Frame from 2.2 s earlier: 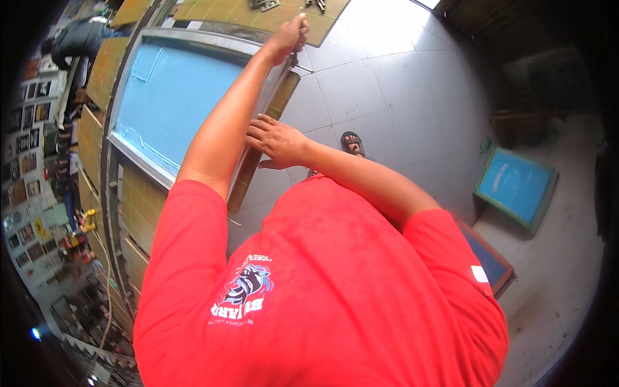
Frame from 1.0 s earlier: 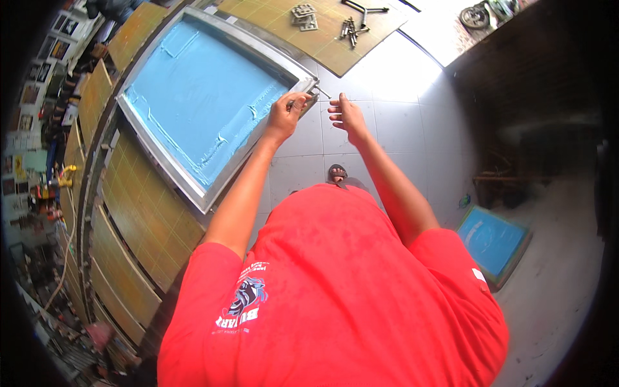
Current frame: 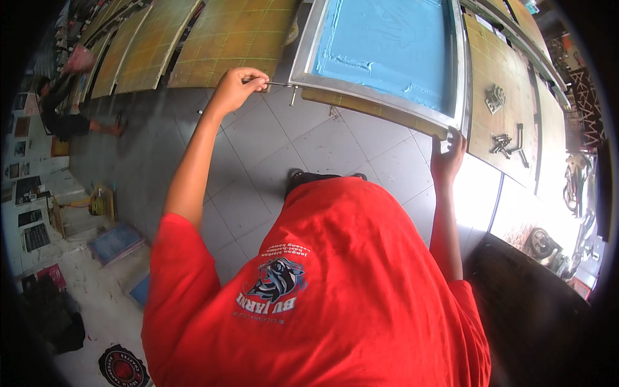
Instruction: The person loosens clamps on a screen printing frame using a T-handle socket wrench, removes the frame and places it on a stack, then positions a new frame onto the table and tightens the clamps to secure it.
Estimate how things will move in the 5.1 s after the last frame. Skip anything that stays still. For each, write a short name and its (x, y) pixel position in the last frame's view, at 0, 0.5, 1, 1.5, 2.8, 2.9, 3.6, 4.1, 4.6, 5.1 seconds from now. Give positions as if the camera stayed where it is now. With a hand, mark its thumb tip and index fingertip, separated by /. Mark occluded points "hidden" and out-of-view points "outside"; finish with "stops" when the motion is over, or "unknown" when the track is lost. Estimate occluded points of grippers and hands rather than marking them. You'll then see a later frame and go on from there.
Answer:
silver open-end wrench: (273, 83) (288, 84) hidden hidden (242, 81) (255, 89) (286, 99) (293, 103) (287, 121) (472, 135)
left hand: (262, 81)/(265, 81) (296, 73)/(295, 73) (304, 73)/(301, 75) (303, 77)/(298, 76) (251, 87)/(242, 99) (267, 100)/(256, 109) (293, 101)/(296, 107) (292, 102)/(298, 109) (276, 115)/(290, 123) (424, 161)/(416, 139)
right hand: (437, 137)/(451, 128) (418, 144)/(435, 135) (436, 118)/(456, 113) (464, 111)/(452, 120) (472, 110)/(474, 112) (474, 117)/(480, 117) (424, 159)/(421, 155) (364, 145)/(360, 145) (388, 167)/(384, 164) (471, 131)/(465, 136)

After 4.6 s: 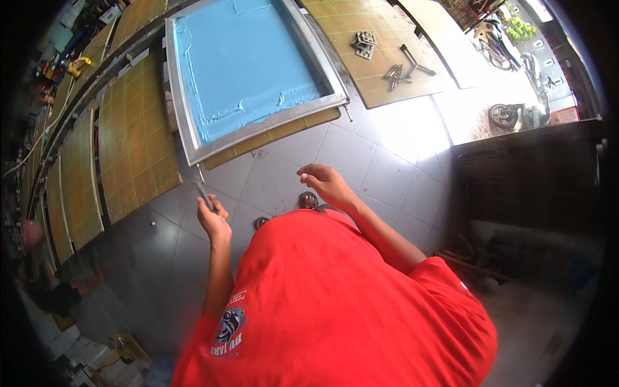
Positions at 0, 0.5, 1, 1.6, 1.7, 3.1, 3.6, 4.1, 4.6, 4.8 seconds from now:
silver open-end wrench: (206, 197) (359, 91) (372, 64) stops
Y-shaped socket wrench: (415, 66) (415, 66) (413, 59) (430, 57) (429, 55) (362, 153) (360, 152) stops
left hand: (197, 198)/(212, 196) (325, 149)/(312, 135) (241, 273)/(246, 276) (245, 268)/(245, 271) (245, 267)/(245, 269) (344, 157)/(348, 157) (346, 158)/(350, 158) (348, 158)/(350, 156) (351, 135)/(355, 146) (352, 129)/(356, 138)
right hand: (304, 175)/(302, 174) (358, 88)/(357, 95) (400, 56)/(407, 55) (424, 57)/(425, 54) (423, 56)/(423, 53) (368, 161)/(360, 163) (369, 152)/(359, 154) (365, 149)/(361, 152) (363, 149)/(361, 143) (351, 171)/(353, 151)

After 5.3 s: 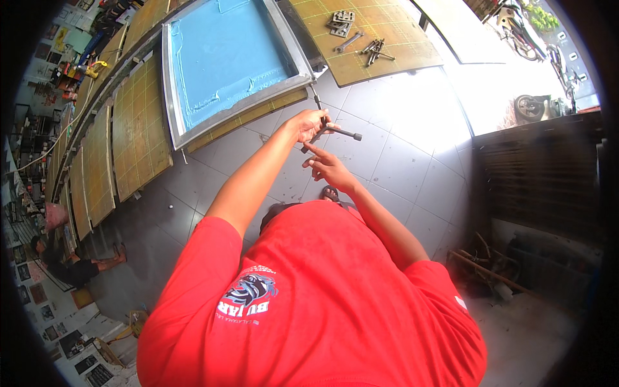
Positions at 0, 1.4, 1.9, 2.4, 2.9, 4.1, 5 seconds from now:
Y-shaped socket wrench: (326, 127) (330, 127) (331, 127) (328, 129) (334, 126) (321, 132) (270, 197)
left hand: (327, 110)/(330, 120) (326, 102)/(328, 109) (326, 101)/(327, 107) (326, 101)/(323, 106) (327, 99)/(325, 104) (323, 97)/(321, 105) (279, 167)/(275, 169)
right hand: (312, 164)/(309, 144) (331, 155)/(335, 137) (340, 148)/(349, 127) (338, 150)/(341, 129) (338, 151)/(340, 127) (365, 120)/(363, 118) (323, 100)/(317, 104)

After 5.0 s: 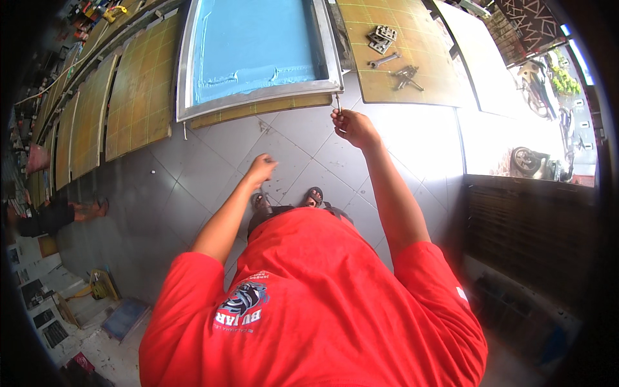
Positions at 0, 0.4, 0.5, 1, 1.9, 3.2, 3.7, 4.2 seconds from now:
Y-shaped socket wrench: (263, 191) (232, 224) (234, 220) (337, 163) (342, 149) (342, 143) (347, 143) (350, 142)
left hand: (278, 163)/(274, 164) (237, 197)/(234, 200) (240, 193)/(236, 196) (349, 130)/(341, 135) (353, 121)/(348, 126) (348, 121)/(349, 128) (346, 112)/(346, 121) (349, 112)/(346, 117)
right hand: (343, 110)/(336, 112) (343, 107)/(334, 113) (346, 106)/(334, 112) (344, 170)/(327, 177) (356, 156)/(354, 161) (363, 148)/(358, 151) (333, 169)/(336, 153) (356, 164)/(359, 147)

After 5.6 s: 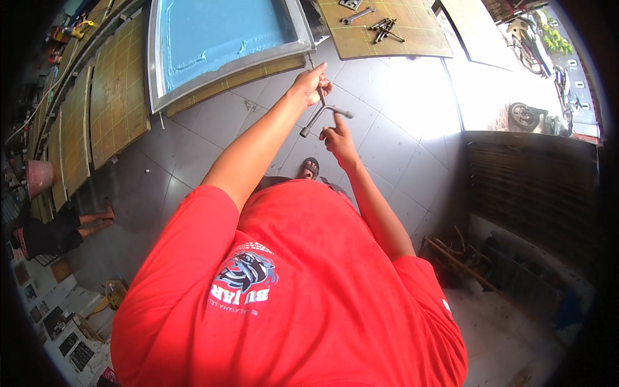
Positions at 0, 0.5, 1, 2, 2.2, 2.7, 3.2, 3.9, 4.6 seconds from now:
left hand: (325, 64)/(322, 72) (325, 64)/(320, 72) (326, 64)/(319, 70) (324, 78)/(330, 83) (324, 78)/(328, 83) (323, 77)/(323, 83) (323, 73)/(324, 81) (322, 70)/(320, 78) (326, 83)/(329, 91)
right hand: (326, 131)/(332, 110) (328, 133)/(329, 116) (322, 136)/(318, 119) (325, 132)/(320, 111) (320, 143)/(320, 121) (317, 150)/(307, 117) (326, 134)/(334, 112) (321, 148)/(314, 121) (324, 130)/(322, 110)

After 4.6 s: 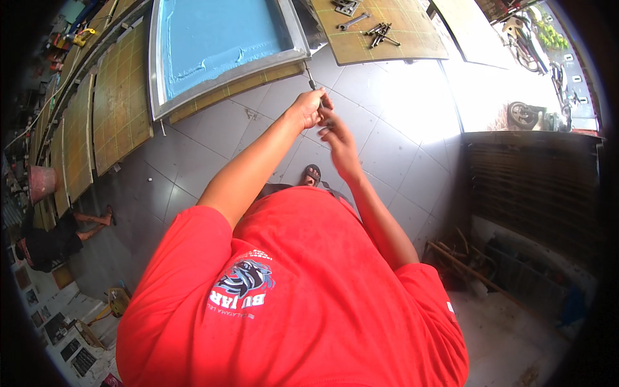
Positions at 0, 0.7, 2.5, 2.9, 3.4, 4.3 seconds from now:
left hand: (323, 88)/(327, 97) (321, 84)/(322, 91) (319, 76)/(319, 83) (320, 88)/(324, 96) (322, 85)/(323, 92) (325, 83)/(324, 89)
right hand: (323, 135)/(320, 115) (335, 137)/(344, 113) (339, 112)/(333, 104) (314, 140)/(311, 120) (331, 145)/(331, 120) (349, 130)/(353, 111)

